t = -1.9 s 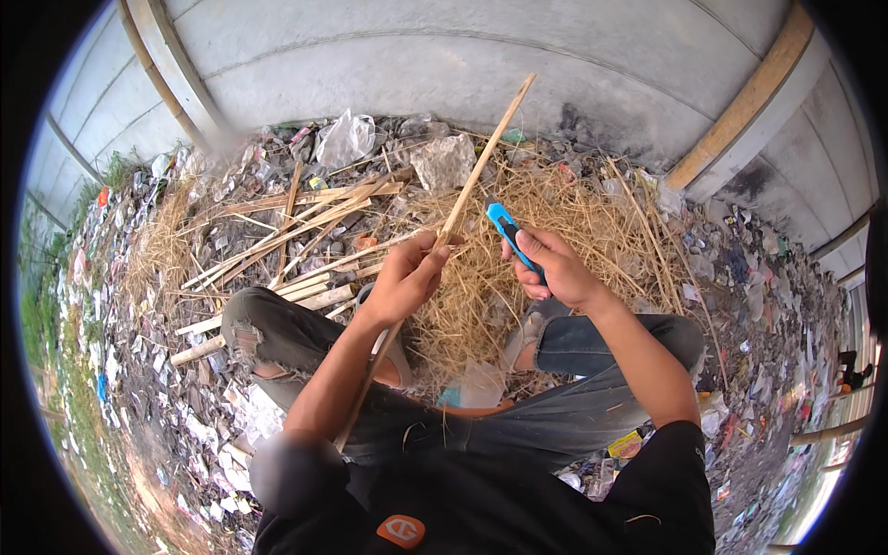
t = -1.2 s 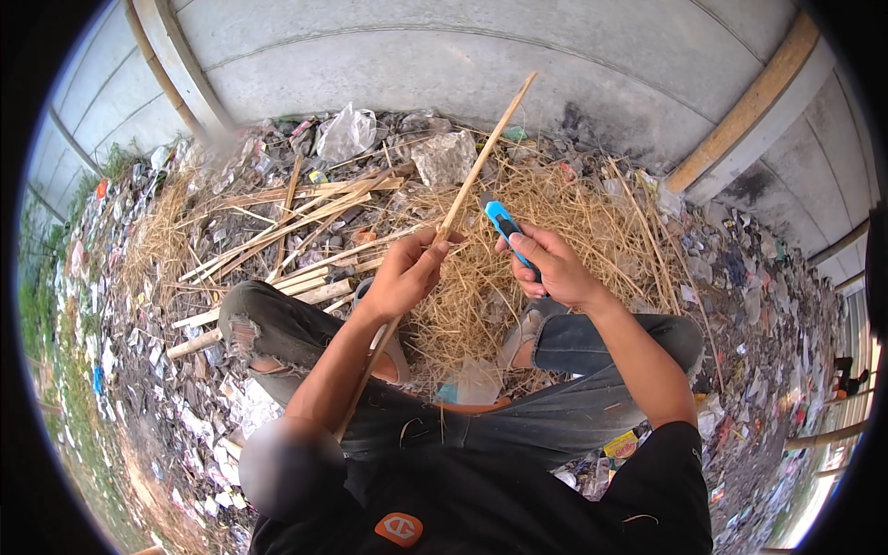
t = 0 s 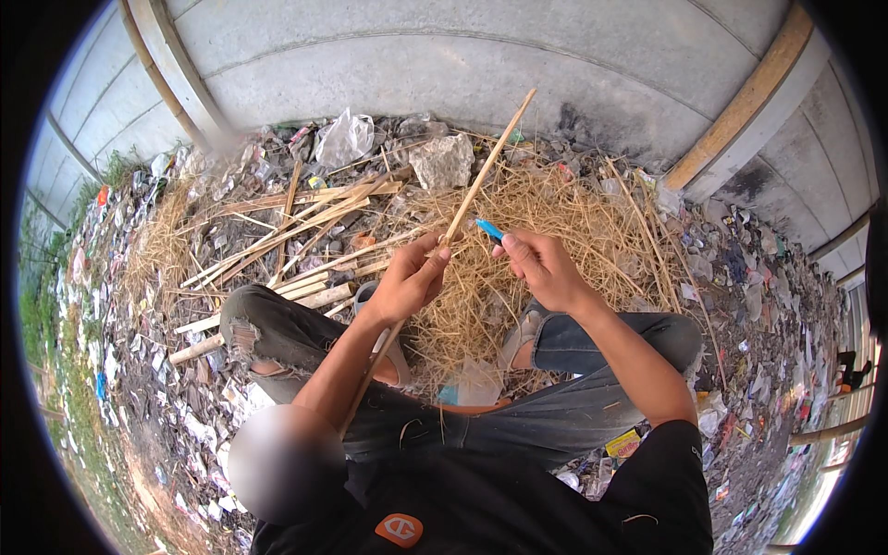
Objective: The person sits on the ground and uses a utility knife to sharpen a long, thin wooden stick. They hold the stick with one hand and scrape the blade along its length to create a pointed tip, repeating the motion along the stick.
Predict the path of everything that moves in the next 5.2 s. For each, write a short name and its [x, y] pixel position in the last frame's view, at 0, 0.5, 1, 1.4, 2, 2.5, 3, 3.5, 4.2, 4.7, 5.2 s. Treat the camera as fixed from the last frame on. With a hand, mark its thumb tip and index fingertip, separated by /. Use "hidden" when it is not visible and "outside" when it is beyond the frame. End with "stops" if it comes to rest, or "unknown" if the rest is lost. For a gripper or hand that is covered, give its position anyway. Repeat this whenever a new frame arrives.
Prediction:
long thin wooden stick: [447, 240] [447, 244] [434, 251] [448, 246] [398, 280] [437, 246] [437, 269] [383, 280] [428, 279] [397, 272] [435, 253]
blue utility knife: [495, 234] [492, 239] [503, 248] [471, 264] [662, 148] [473, 262] [503, 210] [591, 169] [490, 217] [507, 219] [466, 272]
left hand: [447, 249]/[459, 240] [448, 262]/[466, 255] [428, 260]/[450, 250] [441, 271]/[447, 273] [398, 312]/[413, 293] [430, 272]/[441, 265] [431, 302]/[440, 284] [372, 299]/[397, 295] [424, 301]/[435, 303] [389, 294]/[408, 292] [426, 291]/[425, 283]
right hand: [501, 244]/[499, 254] [507, 234]/[525, 261] [495, 253]/[523, 271] [459, 273]/[496, 278] [654, 144]/[648, 180] [462, 274]/[488, 272] [504, 206]/[522, 222] [583, 167]/[578, 194] [503, 218]/[517, 246] [496, 220]/[507, 250] [451, 287]/[475, 279]

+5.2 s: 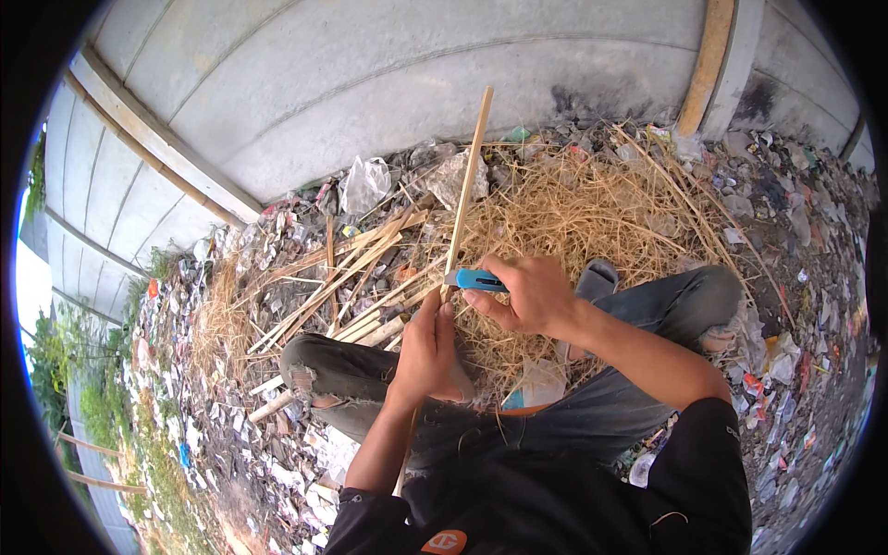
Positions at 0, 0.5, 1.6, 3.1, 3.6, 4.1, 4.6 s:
long thin wooden stick: [450, 271] [445, 279] [449, 284] [446, 292] [428, 341] [444, 292] [435, 370]
blue utility knife: [481, 280] [478, 290] [475, 300] [470, 301] [559, 163] [468, 303] [576, 160]
left hand: [449, 306]/[449, 300] [444, 302]/[453, 301] [448, 308]/[445, 291] [446, 320]/[449, 330] [431, 363]/[449, 359] [441, 325]/[447, 321] [436, 391]/[450, 385]
right hand: [468, 297]/[494, 285] [464, 307]/[493, 305] [462, 313]/[499, 317] [458, 316]/[495, 305] [548, 168]/[572, 202] [453, 314]/[495, 315] [561, 163]/[581, 202]

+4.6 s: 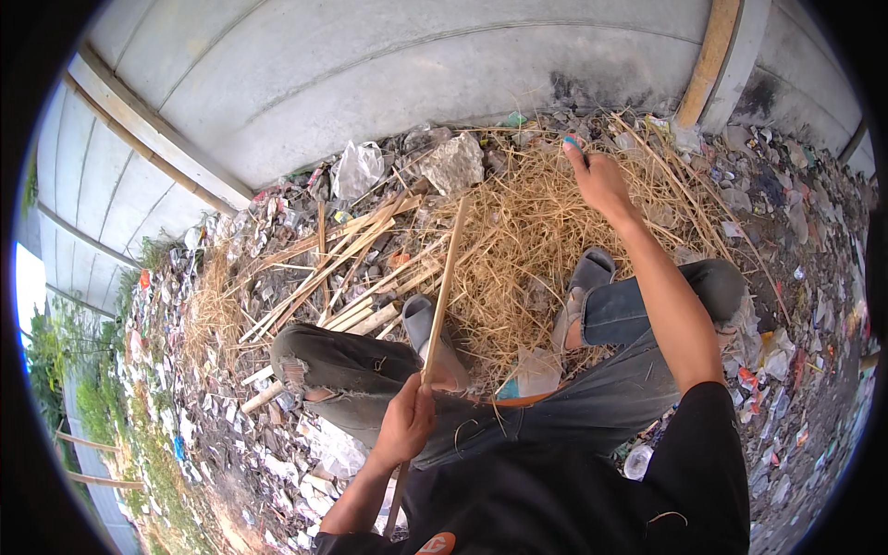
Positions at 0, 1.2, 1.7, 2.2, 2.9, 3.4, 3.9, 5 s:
long thin wooden stick: [430, 361] [411, 347] [430, 357] [436, 337] [447, 325] [431, 326] [439, 331] [416, 341]
blue utility knife: [576, 147] [523, 189] [541, 169] [570, 137] [544, 180] [528, 187] [560, 138] [592, 95]
left hand: [431, 382]/[445, 377] [409, 371]/[417, 356] [418, 385]/[423, 367] [429, 370]/[432, 349] [436, 359]/[437, 341] [424, 362]/[426, 341] [427, 368]/[428, 346] [408, 380]/[416, 359]
right hand: [561, 150]/[580, 189] [511, 192]/[540, 226] [521, 174]/[542, 214] [548, 148]/[568, 186] [535, 189]/[566, 215] [514, 206]/[548, 223] [545, 146]/[570, 183] [577, 94]/[577, 130]

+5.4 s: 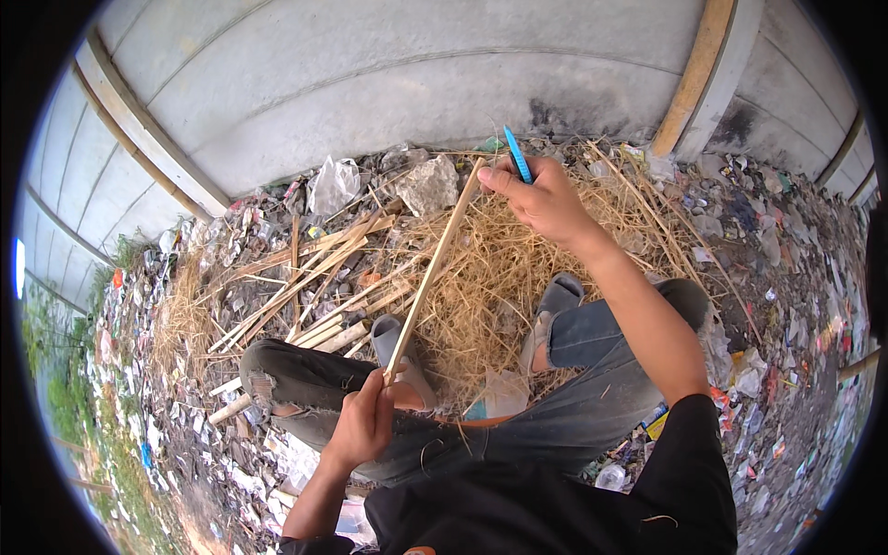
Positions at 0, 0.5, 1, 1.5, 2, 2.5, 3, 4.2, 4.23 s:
long thin wooden stick: [397, 354] [417, 316] [413, 317] [390, 354] [421, 313] [420, 293] [426, 300] [422, 307] [422, 307]
blue utility knife: [519, 158] [457, 252] [482, 201] [591, 123] [451, 265] [524, 175] [524, 182] [479, 287] [479, 287]
left hand: [388, 388]/[400, 366] [410, 358]/[411, 330] [409, 353]/[405, 335] [383, 389]/[391, 369] [419, 343]/[416, 328] [395, 350]/[388, 334] [394, 358]/[388, 342] [385, 372]/[382, 359] [385, 372]/[382, 359]
right hand: [482, 174]/[486, 194] [428, 277]/[454, 285] [454, 221]/[485, 243] [581, 123]/[575, 161] [421, 280]/[437, 290] [506, 185]/[506, 198] [510, 186]/[518, 210] [456, 262]/[489, 299] [457, 260]/[490, 298]

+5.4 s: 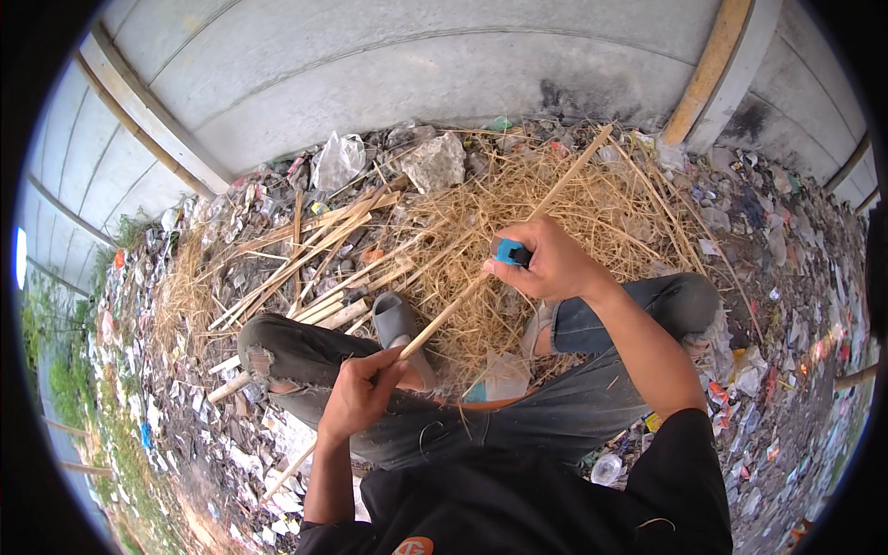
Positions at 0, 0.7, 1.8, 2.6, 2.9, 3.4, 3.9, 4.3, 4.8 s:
long thin wooden stick: [451, 308] [462, 292] [430, 282] [434, 283] [436, 281] [431, 282] [430, 278] [428, 284] [428, 290]
blue utility knife: [513, 254] [539, 198] [460, 301] [457, 298] [457, 298] [455, 300] [452, 296] [455, 302] [461, 271]
left hand: [404, 364]/[408, 350] [425, 351]/[424, 346] [448, 310]/[441, 275] [454, 310]/[442, 273] [453, 305]/[444, 276] [448, 304]/[446, 290] [441, 306]/[435, 293] [445, 306]/[440, 291] [443, 302]/[432, 309]
right hand: [487, 268]/[517, 269] [511, 191]/[515, 212] [449, 317]/[472, 316] [465, 312]/[485, 314] [464, 310]/[482, 316] [452, 315]/[472, 320] [453, 310]/[470, 302] [452, 314]/[477, 310] [455, 285]/[477, 283]

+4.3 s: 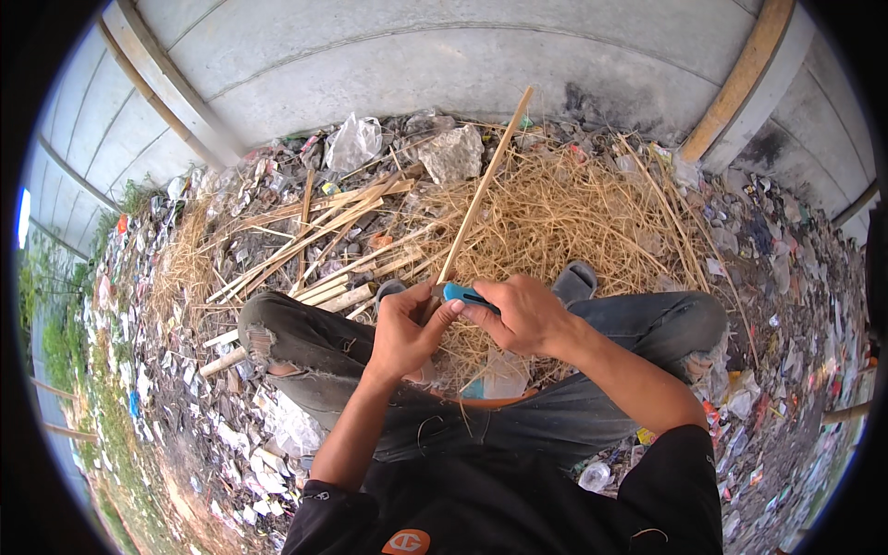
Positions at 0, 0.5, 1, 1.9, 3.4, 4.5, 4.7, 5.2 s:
long thin wooden stick: [443, 276] [442, 283] [436, 284] [423, 294] [445, 308] [416, 299] [409, 300] [404, 284]
blue utility knife: [469, 297] [478, 266] [461, 303] [462, 280] [621, 171] [525, 200] [555, 188] [507, 233]
left hand: [459, 301]/[454, 284] [456, 296]/[443, 302] [444, 312]/[445, 296] [423, 323]/[424, 309] [420, 352]/[424, 330] [412, 325]/[403, 298] [402, 330]/[392, 304] [400, 312]/[389, 292]
right hand: [465, 309]/[490, 307] [470, 280]/[492, 280] [450, 314]/[480, 308] [456, 277]/[482, 272] [576, 159]/[579, 154] [514, 205]/[527, 210] [538, 190]/[545, 184] [490, 239]/[512, 254]

